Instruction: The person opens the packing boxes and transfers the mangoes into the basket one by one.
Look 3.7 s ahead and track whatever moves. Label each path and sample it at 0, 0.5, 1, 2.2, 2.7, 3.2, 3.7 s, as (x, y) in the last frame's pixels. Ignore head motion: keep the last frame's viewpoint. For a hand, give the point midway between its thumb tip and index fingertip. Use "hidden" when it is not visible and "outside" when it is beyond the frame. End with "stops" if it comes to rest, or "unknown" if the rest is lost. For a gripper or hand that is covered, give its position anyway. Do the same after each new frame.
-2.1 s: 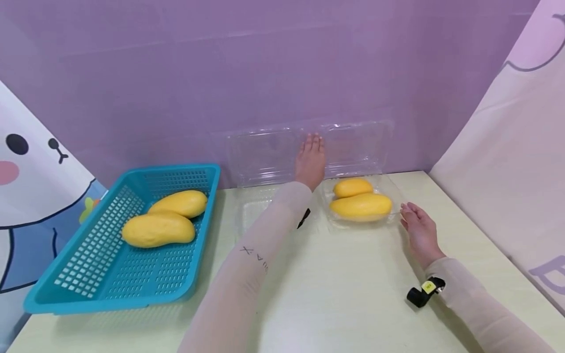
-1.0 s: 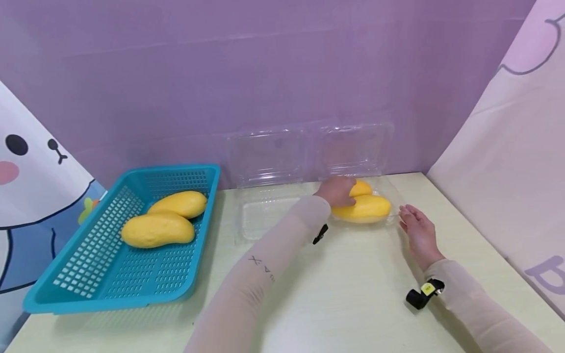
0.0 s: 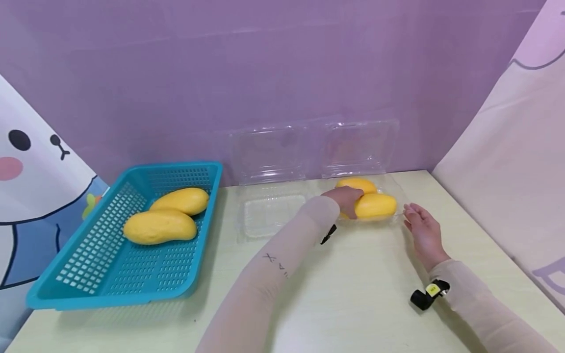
large yellow mango: (367, 206) (369, 206) (370, 199) (360, 189) (352, 189) (328, 189) (295, 191)
left hand: (360, 209) (359, 213) (358, 204) (347, 192) (336, 191) (314, 191) (282, 193)

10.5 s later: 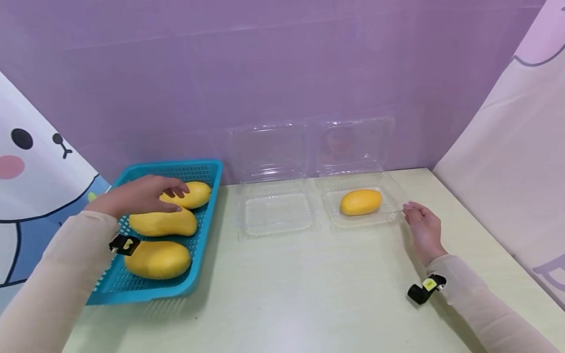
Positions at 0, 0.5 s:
left hand: (184, 203) (216, 190)

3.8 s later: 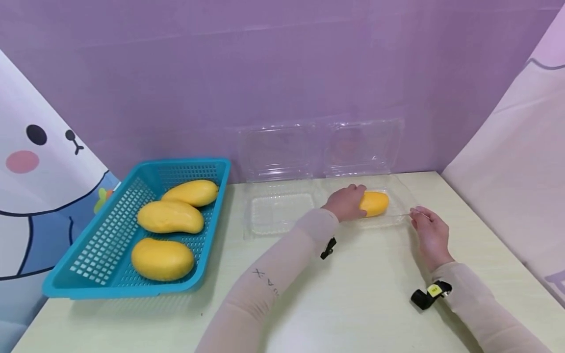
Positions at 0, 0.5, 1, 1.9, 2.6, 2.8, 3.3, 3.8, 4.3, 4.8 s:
small orange-yellow mango: (368, 203) (368, 203) (369, 203) (365, 201) (360, 189) (357, 186) (348, 185) (338, 182) (318, 183) (277, 180)
left hand: (365, 202) (368, 201) (366, 202) (364, 202) (357, 191) (352, 188) (343, 187) (331, 185) (313, 185) (272, 181)

